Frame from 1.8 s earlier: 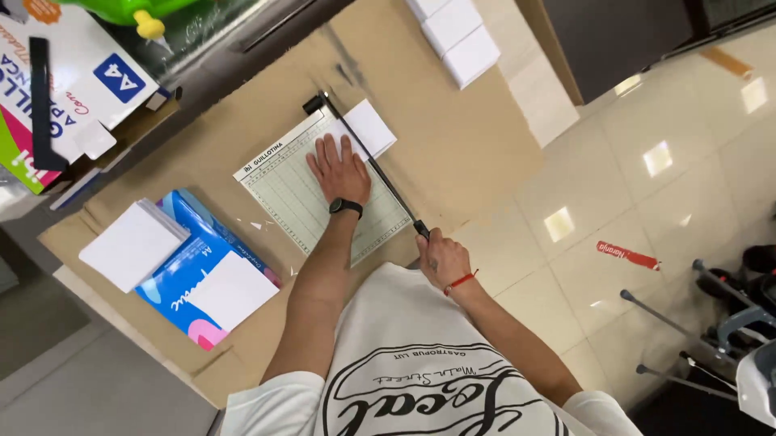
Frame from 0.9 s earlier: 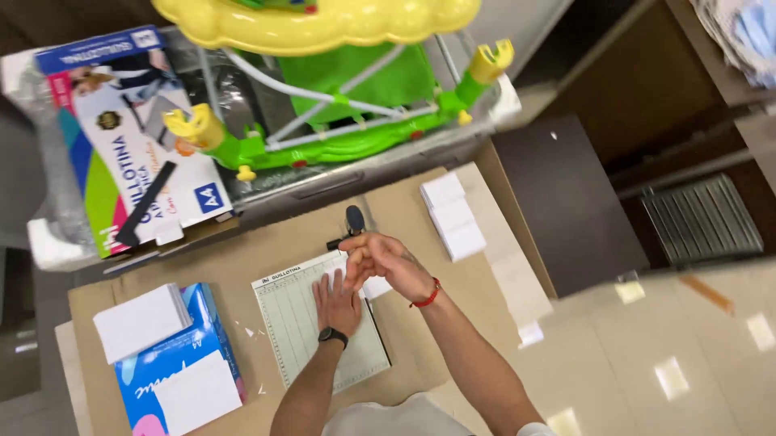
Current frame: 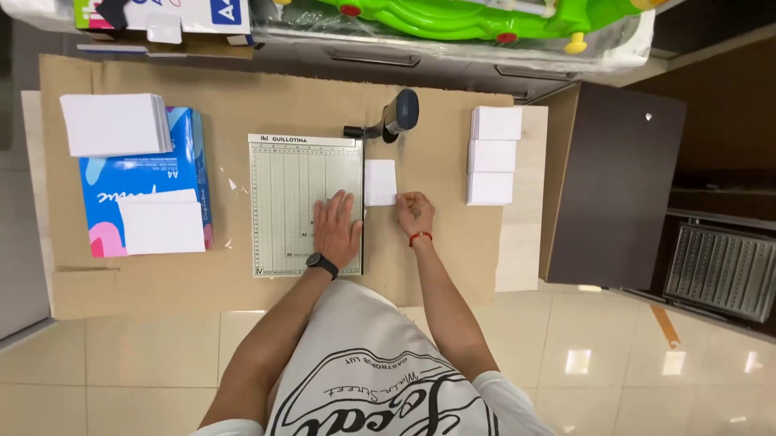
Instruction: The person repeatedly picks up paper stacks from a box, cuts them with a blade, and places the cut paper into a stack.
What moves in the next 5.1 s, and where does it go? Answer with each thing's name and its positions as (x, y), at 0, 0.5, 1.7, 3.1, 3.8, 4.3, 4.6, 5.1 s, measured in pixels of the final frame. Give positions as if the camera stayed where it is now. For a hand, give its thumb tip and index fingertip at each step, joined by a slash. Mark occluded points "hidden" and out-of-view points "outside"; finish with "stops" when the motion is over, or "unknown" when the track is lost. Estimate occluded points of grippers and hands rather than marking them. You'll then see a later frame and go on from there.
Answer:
small stack of white paper: (162, 223) (162, 223) (162, 223) (160, 214) (157, 214) (163, 210) (166, 209) (141, 221)
left hand: (361, 218)/(353, 193) (306, 239)/(298, 217) (187, 269)/(180, 260) (185, 272)/(179, 262) (189, 272)/(185, 260) (195, 270)/(195, 260) (194, 269)/(193, 258) (199, 262)/(200, 252)
right hand: (400, 194)/(402, 198) (335, 219)/(337, 224) (196, 231)/(179, 215) (191, 239)/(172, 205) (186, 246)/(172, 213) (191, 241)/(179, 207) (196, 236)/(185, 205) (177, 217)/(167, 196)

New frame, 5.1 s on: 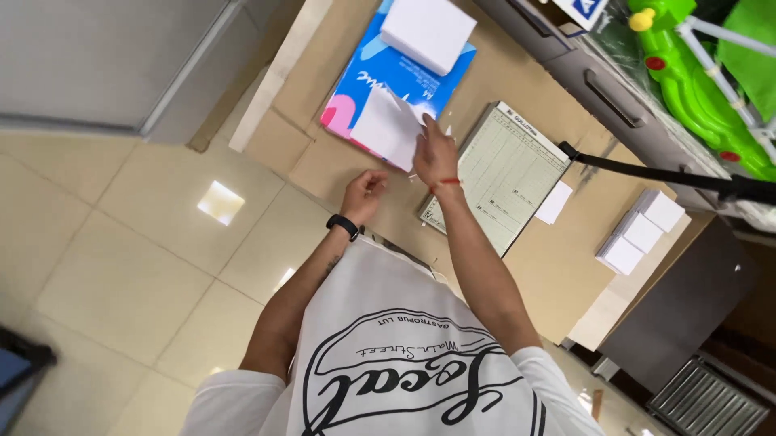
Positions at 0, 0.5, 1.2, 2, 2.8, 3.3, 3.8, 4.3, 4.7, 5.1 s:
black guillotine blade lever: (673, 177) (673, 177) (673, 177) (673, 177) (673, 177) (673, 177) (673, 177) outside (596, 241) (543, 230)
small stack of white paper: (394, 121) (491, 204) (502, 223) (521, 217) (535, 198) (536, 197) (555, 202) (563, 200) stops
left hand: (386, 180)/(389, 172) (466, 191)/(462, 197) (487, 209)/(497, 205) (512, 183)/(512, 183) (531, 204)/(539, 190) (529, 204)/(536, 189) (540, 205)/(552, 191) (551, 204)/(562, 188) stops
right hand: (421, 137)/(423, 113) (499, 214)/(512, 209) (516, 239)/(519, 229) (525, 235)/(523, 235) (540, 215)/(536, 215) (544, 216)/(539, 217) (507, 247)/(502, 248) outside (557, 291)/(573, 287) (508, 283)/(494, 298)

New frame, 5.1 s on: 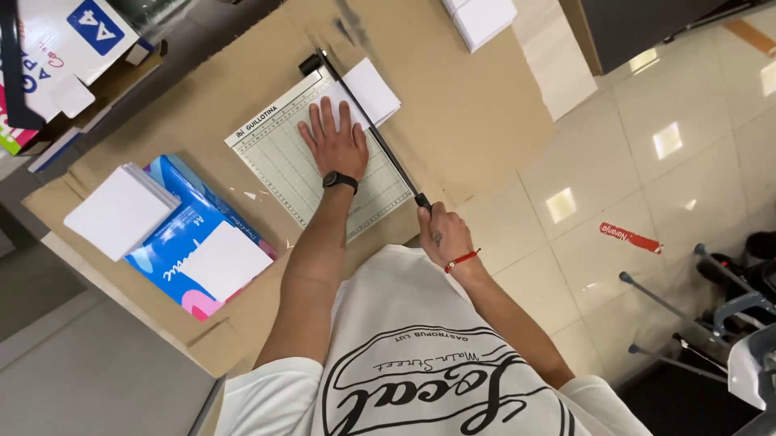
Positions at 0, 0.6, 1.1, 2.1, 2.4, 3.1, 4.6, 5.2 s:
black guillotine blade lever: (381, 142) (382, 148) (316, 13) stops
small stack of white paper: (361, 99) (352, 103) (356, 105) (355, 103) (374, 98) (473, 202) (379, 169) (489, 26)
left hand: (358, 122)/(344, 100) (350, 126)/(336, 105) (352, 121)/(338, 96) (349, 117)/(335, 100) (377, 111)/(358, 68) (464, 206)/(460, 167) (372, 181)/(375, 185) (436, 176)/(431, 170)
right hand: (419, 210)/(433, 224) (432, 180)/(409, 214) (352, 72)/(354, 87) (415, 119)/(417, 127) (439, 187)/(440, 195) (480, 206)/(479, 203) (391, 174)/(392, 174) (496, 34)/(496, 47)

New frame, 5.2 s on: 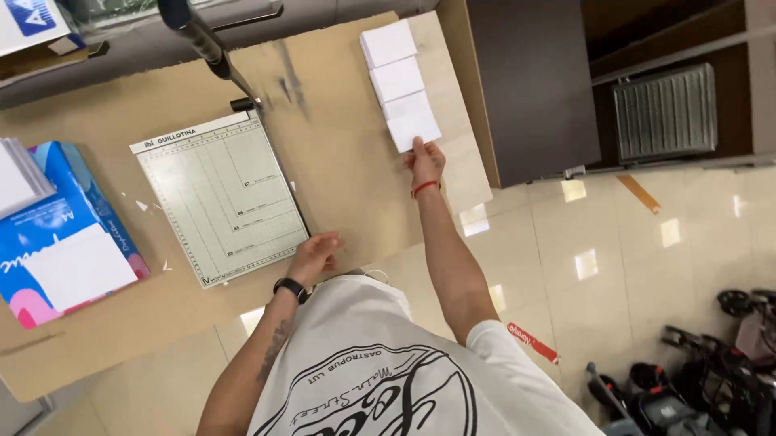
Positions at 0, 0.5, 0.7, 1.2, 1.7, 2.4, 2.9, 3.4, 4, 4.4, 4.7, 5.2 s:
left hand: (337, 240)/(336, 233) (342, 242)/(343, 237) (346, 241)/(347, 237) (346, 243)/(346, 238) (338, 244)/(337, 239) (234, 274)/(240, 267) (162, 310)/(166, 301) (110, 315)/(99, 306) (111, 317)/(102, 310) (104, 322)/(99, 316) (106, 321)/(102, 315) (104, 316)/(96, 309)
right hand: (417, 136)/(416, 146) (421, 123)/(414, 134) (417, 128)/(411, 133) (418, 131)/(415, 131) (348, 221)/(344, 223) (185, 280)/(183, 274) (141, 285)/(117, 272) (117, 292)/(99, 275) (114, 290)/(90, 270) (126, 294)/(85, 268) (126, 292)/(85, 264) (128, 289)/(94, 265)

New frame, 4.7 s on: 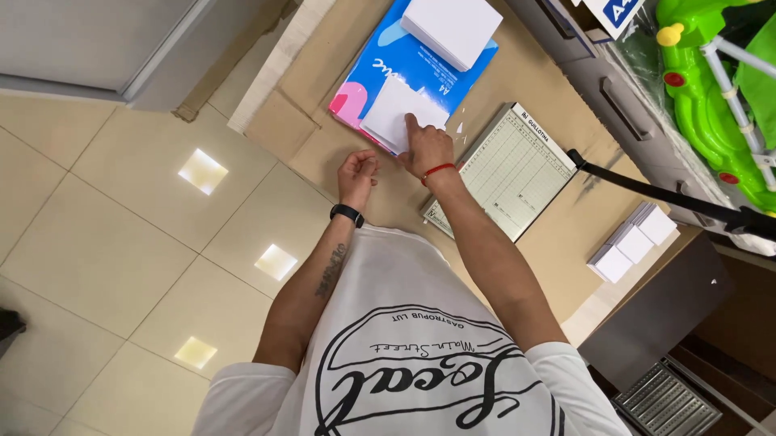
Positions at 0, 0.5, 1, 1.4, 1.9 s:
left hand: (373, 159)/(374, 153) (377, 157)/(378, 146) (392, 148)/(394, 143) (399, 151)/(396, 142) (400, 151)/(397, 143)
right hand: (401, 159)/(409, 116) (403, 158)/(406, 120) (406, 159)/(408, 129) stops

